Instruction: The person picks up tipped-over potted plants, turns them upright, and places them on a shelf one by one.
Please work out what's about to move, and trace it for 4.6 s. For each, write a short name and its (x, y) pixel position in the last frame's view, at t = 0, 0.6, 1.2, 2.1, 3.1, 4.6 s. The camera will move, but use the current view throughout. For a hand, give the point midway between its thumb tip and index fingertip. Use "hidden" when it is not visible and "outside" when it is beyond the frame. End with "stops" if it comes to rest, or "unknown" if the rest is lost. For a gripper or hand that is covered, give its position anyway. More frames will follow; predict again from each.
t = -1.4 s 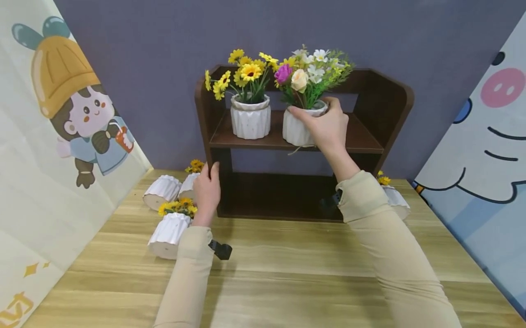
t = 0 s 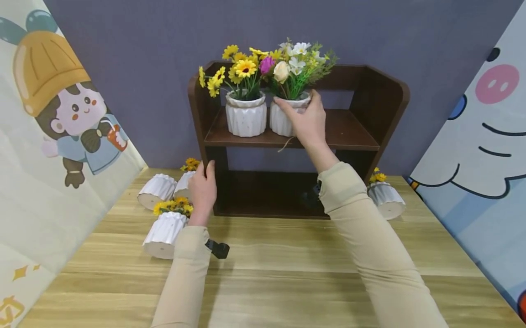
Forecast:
white pot with yellow sunflowers: (385, 194) (385, 194) (385, 194) (385, 194) (385, 194) (374, 192)
right hand: (298, 91) (315, 106) (336, 127) (373, 160) (390, 179) (380, 184)

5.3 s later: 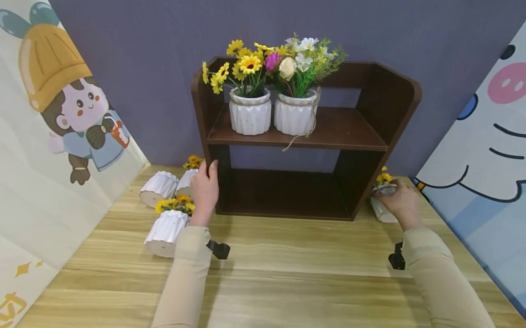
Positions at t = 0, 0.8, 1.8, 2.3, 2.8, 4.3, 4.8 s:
white pot with yellow sunflowers: (384, 194) (391, 189) (394, 194) (394, 195) (393, 194) (407, 194) (406, 190)
right hand: (388, 188) (399, 189) (401, 199) (403, 188) (402, 189) (418, 192) (412, 192)

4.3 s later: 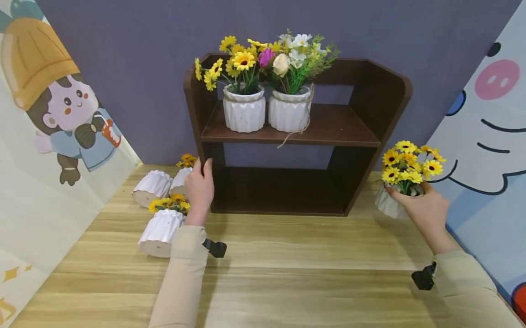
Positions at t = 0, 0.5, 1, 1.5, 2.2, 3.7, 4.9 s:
white pot with yellow sunflowers: (399, 189) (398, 185) (398, 175) (389, 156) (369, 116) (342, 99) (344, 98)
right hand: (409, 186) (404, 187) (404, 178) (395, 160) (376, 109) (350, 87) (390, 139)

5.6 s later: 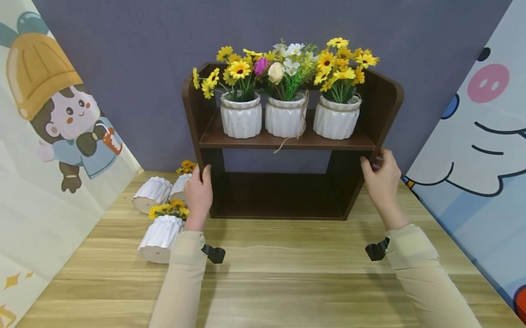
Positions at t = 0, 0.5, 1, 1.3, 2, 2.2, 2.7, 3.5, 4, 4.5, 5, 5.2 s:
left hand: (208, 168) (208, 167) (207, 172) (203, 176) (180, 194) (176, 199) (174, 214) (178, 223) (179, 221) (178, 224) stops

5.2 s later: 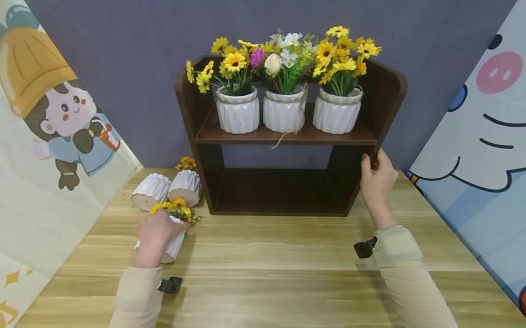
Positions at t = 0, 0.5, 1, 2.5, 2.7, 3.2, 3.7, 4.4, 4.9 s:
white pot with sparse yellow flowers: (167, 229) (172, 221) (175, 217) (177, 214) (177, 213) (185, 214) (204, 213) (240, 210) (248, 199)
left hand: (176, 225) (175, 221) (172, 210) (173, 210) (173, 210) (183, 210) (205, 212) (239, 207) (250, 195)

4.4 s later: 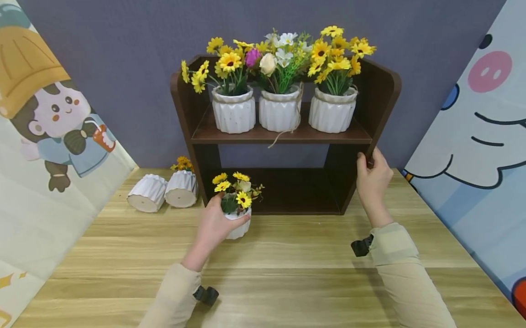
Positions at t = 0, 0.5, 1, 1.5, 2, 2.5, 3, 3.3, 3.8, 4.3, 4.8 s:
white pot with sparse yellow flowers: (237, 210) (245, 198) (250, 196) (258, 191) (268, 188) (280, 186) (292, 183) (298, 182) (305, 180) stops
left hand: (236, 206) (247, 195) (253, 191) (260, 187) (271, 183) (284, 180) (296, 177) (301, 177) (308, 175) stops

